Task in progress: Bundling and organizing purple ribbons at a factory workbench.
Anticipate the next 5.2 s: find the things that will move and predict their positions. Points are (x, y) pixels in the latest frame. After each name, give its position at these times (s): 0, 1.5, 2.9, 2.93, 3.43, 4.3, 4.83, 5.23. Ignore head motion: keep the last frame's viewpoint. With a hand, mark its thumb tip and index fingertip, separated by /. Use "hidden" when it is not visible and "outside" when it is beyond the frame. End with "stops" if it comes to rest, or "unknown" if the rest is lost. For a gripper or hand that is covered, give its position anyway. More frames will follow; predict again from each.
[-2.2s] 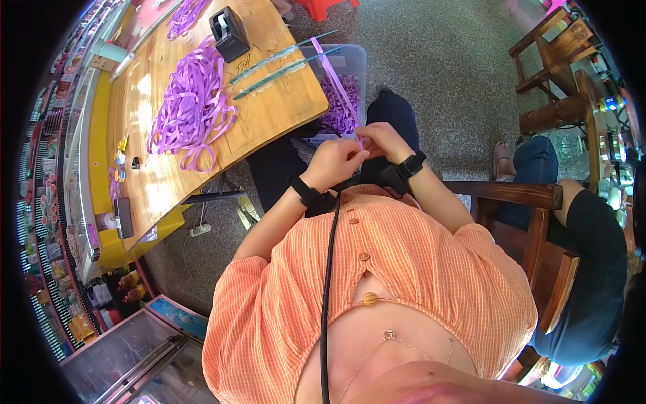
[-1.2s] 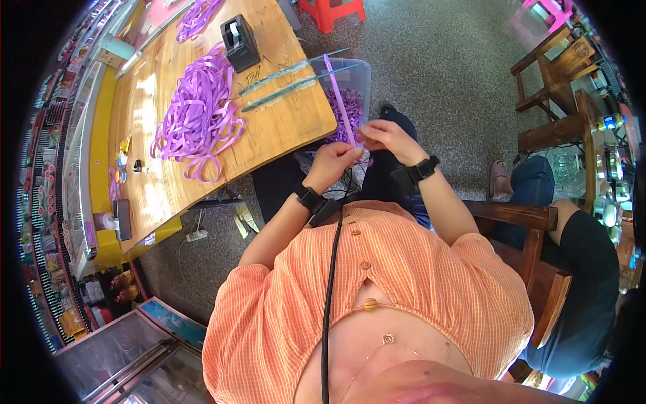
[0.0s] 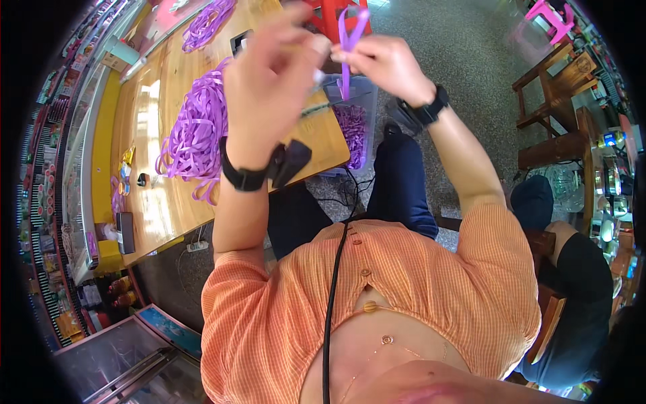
purple ribbon loop: (346, 50) (344, 101) (349, 102) (347, 96) (341, 78) (343, 89) stops
left hand: (327, 48)/(323, 37) (334, 77)/(335, 78) (333, 77)/(334, 78) (335, 76)/(335, 77) (324, 62)/(322, 64) (337, 78)/(336, 77) stops
right hand: (343, 61)/(339, 54) (353, 128)/(351, 123) (367, 124)/(356, 113) (365, 111)/(353, 99) (328, 59)/(326, 55) (341, 71)/(337, 69) (344, 104)/(337, 103) (345, 106)/(341, 110)

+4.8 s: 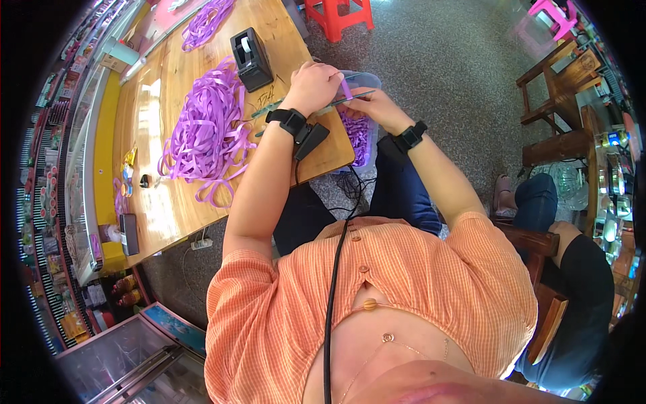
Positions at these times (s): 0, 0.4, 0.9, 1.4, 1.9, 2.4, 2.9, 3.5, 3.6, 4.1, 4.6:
purple ribbon loop: (346, 90) (345, 91) (344, 91) (343, 89) (349, 87) (358, 96) (361, 95) (353, 92) (352, 91) (346, 89) (345, 90)
small piece of clear tape: hidden hidden hidden hidden hidden hidden (246, 48) (265, 81) (257, 81) (342, 81) (343, 82)
left hand: (338, 77)/(335, 77) (336, 76)/(335, 77) (337, 77)/(334, 77) (343, 93)/(339, 106) (351, 95)/(355, 107) (358, 99)/(358, 105) (363, 98)/(361, 110) (369, 104)/(366, 107) (366, 103)/(365, 110) (355, 102)/(354, 115) (353, 104)/(352, 115)
right hand: (345, 103)/(338, 102) (347, 106)/(342, 109) (347, 107)/(342, 109) (349, 105)/(343, 107) (321, 68)/(324, 75) (251, 56)/(263, 59) (246, 51)/(253, 54) (262, 81)/(272, 85) (263, 81)/(273, 85) (347, 80)/(352, 81) (348, 88)/(353, 84)

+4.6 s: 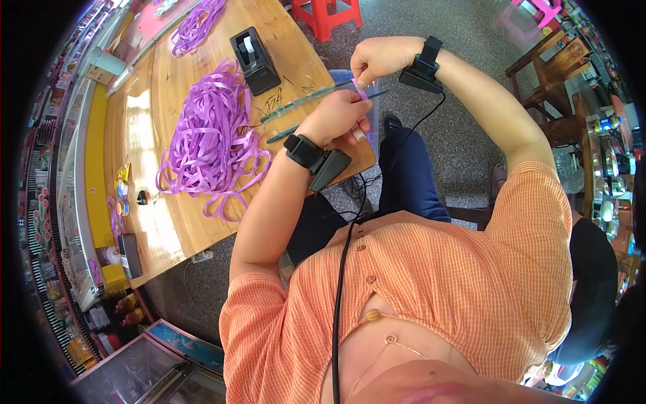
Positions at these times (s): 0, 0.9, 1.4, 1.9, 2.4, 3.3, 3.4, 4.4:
left hand: (369, 104)/(368, 115) (369, 104)/(367, 114) (367, 103)/(366, 116) (369, 103)/(367, 114) (368, 103)/(366, 116) (369, 100)/(365, 112) (369, 100)/(366, 112) (224, 91)/(223, 89)
right hand: (362, 88)/(365, 83) (363, 87)/(355, 91) (372, 82)/(356, 84) (354, 90)/(340, 92) (363, 76)/(348, 89) (365, 80)/(348, 91) (366, 80)/(350, 90) (397, 97)/(391, 89)

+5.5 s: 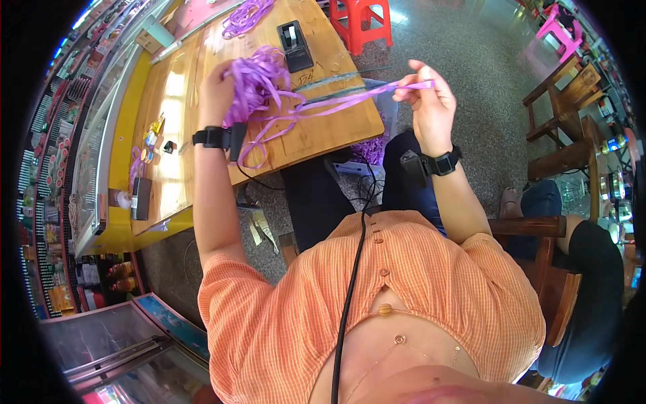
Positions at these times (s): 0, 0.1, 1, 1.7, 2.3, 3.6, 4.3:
purple ribbon loop: (358, 98) (371, 92) (431, 99) (379, 73) (379, 98) (395, 104) (373, 121)
left hand: (233, 77)/(234, 65) (220, 78)/(221, 65) (431, 107)/(425, 105) (370, 67)/(370, 68) (368, 77)/(375, 68) (397, 155)/(396, 150) (375, 177)/(367, 179)
right hand: (424, 72)/(408, 64) (433, 69)/(418, 59) (424, 71)/(420, 62) (376, 66)/(369, 62) (379, 114)/(371, 118) (385, 169)/(377, 175) (374, 162)/(372, 167)

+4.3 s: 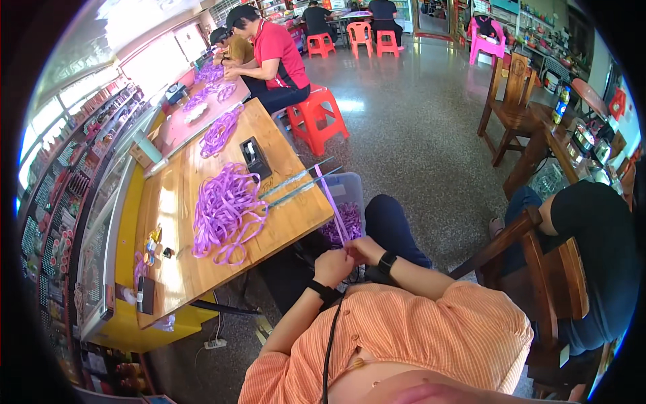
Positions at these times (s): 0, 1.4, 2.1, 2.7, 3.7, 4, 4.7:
purple ribbon loop: (334, 209) (338, 207) (337, 205) (344, 210) (342, 200) (304, 145) (323, 180)
left hand: (348, 256)/(343, 260) (358, 235)/(362, 242) (358, 231)/(361, 241) (371, 259)/(372, 254) (369, 236)/(376, 239) (286, 141)/(287, 133) (315, 170)/(313, 174)
right hand: (346, 244)/(345, 249) (360, 224)/(361, 233) (320, 179)/(317, 182) (331, 185)/(330, 187) (347, 202)/(335, 201) (304, 138)/(300, 138) (317, 175)/(322, 180)

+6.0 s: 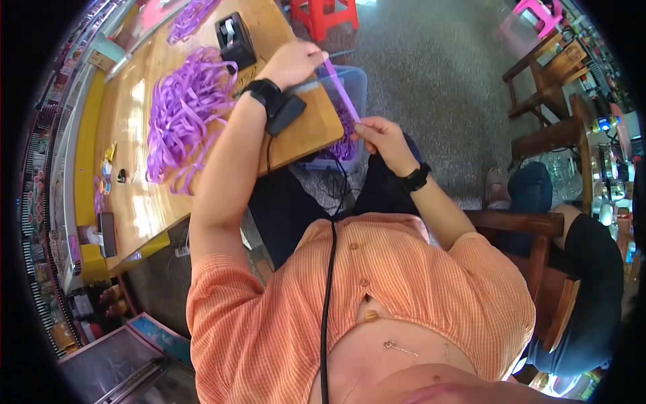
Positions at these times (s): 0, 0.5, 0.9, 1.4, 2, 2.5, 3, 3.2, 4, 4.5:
purple ribbon loop: (342, 91) (347, 96) (343, 84) (342, 98) (345, 96) (337, 53) (325, 56) (332, 69) (330, 76) (329, 73)
left hand: (327, 62)/(317, 66) (326, 56)/(321, 60) (328, 57)/(323, 61) (327, 57)/(321, 61) (327, 56)/(322, 61) (314, 47)/(319, 50) (304, 36)/(310, 38) (327, 62)/(327, 61) (326, 63)/(325, 66) (323, 58)/(323, 61)
right hand: (360, 127)/(355, 129) (367, 144)/(364, 140) (363, 106)/(351, 103) (359, 137)/(355, 148) (367, 138)/(358, 146) (340, 46)/(330, 38) (315, 43)/(311, 41) (325, 51)/(320, 52) (334, 83)/(326, 78) (334, 80)/(326, 76)

